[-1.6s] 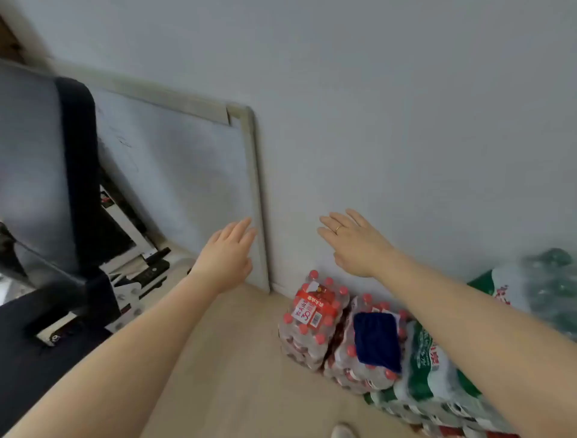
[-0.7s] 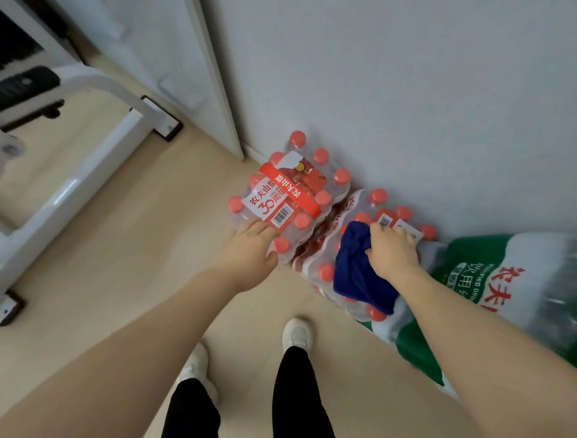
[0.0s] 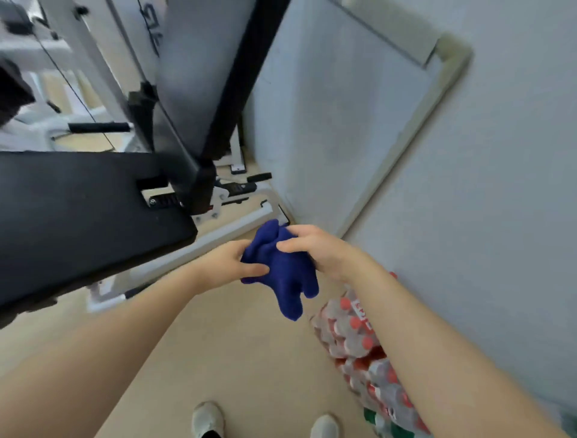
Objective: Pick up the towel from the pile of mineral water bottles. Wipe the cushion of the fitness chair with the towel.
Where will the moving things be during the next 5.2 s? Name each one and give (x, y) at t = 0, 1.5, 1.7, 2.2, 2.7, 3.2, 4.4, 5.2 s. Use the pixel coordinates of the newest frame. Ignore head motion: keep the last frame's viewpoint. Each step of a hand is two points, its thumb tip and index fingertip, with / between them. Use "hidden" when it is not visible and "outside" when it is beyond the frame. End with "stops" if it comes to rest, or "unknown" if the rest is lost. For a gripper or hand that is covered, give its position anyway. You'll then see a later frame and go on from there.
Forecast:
dark blue towel: (282, 268) (124, 153) (126, 147) (131, 168) (127, 166) (137, 151) (101, 163) (83, 165)
left hand: (268, 270)/(273, 257) (119, 150)/(125, 147) (110, 145)/(120, 148) (130, 188)/(105, 164) (131, 189)/(106, 165) (129, 189)/(107, 164) (110, 195)/(74, 176) (93, 202)/(20, 195)
right hand: (278, 249)/(266, 244) (137, 165)/(124, 152) (135, 151)/(124, 139) (139, 177)/(122, 167) (136, 175)/(116, 161) (148, 155)/(136, 140) (107, 171)/(95, 157) (95, 165)/(69, 162)

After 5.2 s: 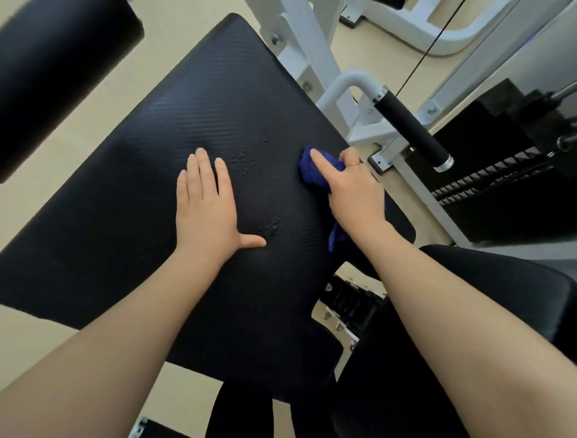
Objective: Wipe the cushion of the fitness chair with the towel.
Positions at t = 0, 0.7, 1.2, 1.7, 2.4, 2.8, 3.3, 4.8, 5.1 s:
dark blue towel: (322, 173) (301, 147) (286, 130) (280, 106) (220, 105) (231, 62) (219, 80) (128, 163) (145, 126)
left hand: (268, 241)/(217, 155) (266, 239)/(215, 153) (227, 203)/(199, 147) (195, 162)/(169, 105) (198, 165)/(152, 91) (201, 163)/(159, 86) (201, 162)/(158, 84) (166, 224)/(87, 157) (167, 224)/(75, 152)
right hand: (334, 183)/(316, 148) (299, 159)/(299, 124) (298, 138)/(284, 100) (292, 111)/(274, 79) (226, 115)/(204, 84) (236, 68)/(225, 49) (225, 100)/(213, 76) (139, 181)/(101, 153) (154, 141)/(136, 115)

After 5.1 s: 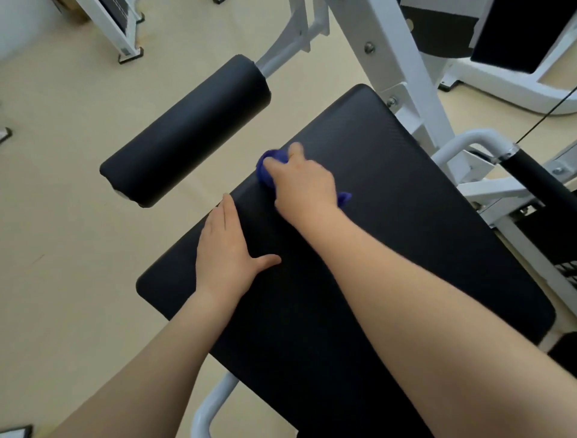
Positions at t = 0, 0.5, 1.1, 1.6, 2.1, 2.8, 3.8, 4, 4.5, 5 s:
dark blue towel: (279, 172) (312, 176) (315, 221) (333, 225) (377, 228) (357, 301) (381, 323) (391, 317) (380, 360) (374, 415)
left hand: (281, 257)/(227, 188) (278, 257)/(225, 199) (325, 306)/(276, 236) (321, 304)/(275, 238) (321, 306)/(293, 248) (359, 349)/(319, 277) (357, 351)/(320, 278) (358, 352)/(321, 279) (358, 351)/(322, 279) (358, 388)/(349, 317)
right hand: (284, 184)/(274, 163) (318, 188)/(306, 158) (321, 240)/(301, 201) (344, 242)/(320, 204) (392, 242)/(366, 209) (367, 336)/(339, 296) (389, 351)/(369, 300) (412, 342)/(380, 297) (388, 377)/(365, 329) (378, 433)/(360, 374)

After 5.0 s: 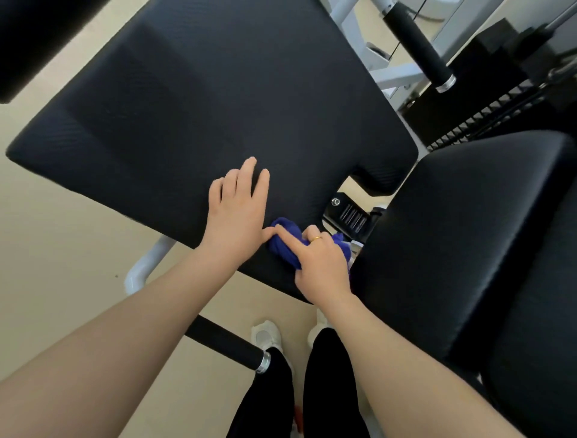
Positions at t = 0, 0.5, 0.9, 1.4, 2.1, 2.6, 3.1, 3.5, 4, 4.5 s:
dark blue towel: (293, 243) (293, 266) (308, 232) (313, 237) (280, 246) (251, 226) (237, 199) (217, 180) (190, 160) (135, 161)
left hand: (277, 221)/(263, 162) (263, 260)/(266, 187) (263, 260)/(266, 190) (264, 260)/(268, 192) (258, 253)/(266, 189) (196, 222)/(198, 178) (204, 216)/(159, 153) (207, 216)/(160, 153) (153, 179)/(49, 136) (66, 201)/(14, 141)
right hand: (297, 256)/(280, 215) (295, 285)/(293, 236) (313, 255)/(319, 207) (304, 250)/(324, 214) (286, 257)/(290, 214) (267, 229)/(244, 193) (251, 199)/(226, 163) (234, 178)/(200, 147) (205, 166)/(169, 127) (149, 157)/(106, 130)

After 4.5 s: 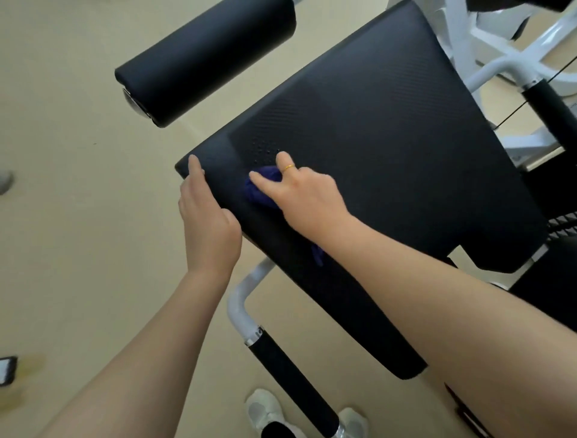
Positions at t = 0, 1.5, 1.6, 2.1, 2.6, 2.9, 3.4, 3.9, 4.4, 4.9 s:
dark blue towel: (270, 189) (284, 107) (289, 102) (296, 121) (305, 148) (314, 114) (308, 89) (310, 109) (305, 187) (300, 231)
left hand: (211, 213)/(192, 158) (242, 174)/(229, 126) (246, 171)/(236, 126) (266, 171)/(258, 130) (271, 182)/(260, 134) (265, 170)/(256, 126) (266, 156)/(259, 126) (262, 180)/(256, 139) (253, 215)/(242, 170) (259, 257)/(255, 232)
right hand: (283, 188)/(255, 159) (298, 110)/(279, 81) (307, 103)/(291, 75) (308, 130)/(286, 93) (320, 153)/(294, 119) (329, 120)/(320, 78) (316, 94)/(305, 73) (321, 115)/(305, 80) (312, 206)/(293, 161) (306, 251)/(299, 201)

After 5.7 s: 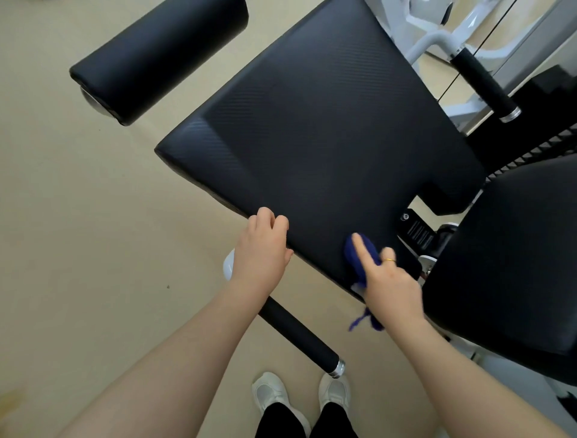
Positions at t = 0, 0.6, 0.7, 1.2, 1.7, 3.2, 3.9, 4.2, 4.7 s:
dark blue towel: (363, 263) (394, 263) (389, 264) (394, 275) (291, 265) (222, 191) (236, 72) (206, 92) (264, 48)
left hand: (289, 243)/(281, 225) (303, 247)/(297, 231) (302, 246)/(297, 230) (295, 243)/(296, 233) (266, 233)/(271, 219) (179, 184)/(173, 166) (180, 163)/(162, 140) (210, 147)/(189, 113) (248, 106)/(231, 73)
right hand: (366, 278)/(360, 231) (402, 257)/(419, 226) (390, 251)/(416, 223) (401, 261)/(428, 242) (291, 253)/(280, 215) (239, 227)/(216, 210) (250, 71)/(233, 61) (212, 97)/(196, 92) (275, 58)/(255, 46)

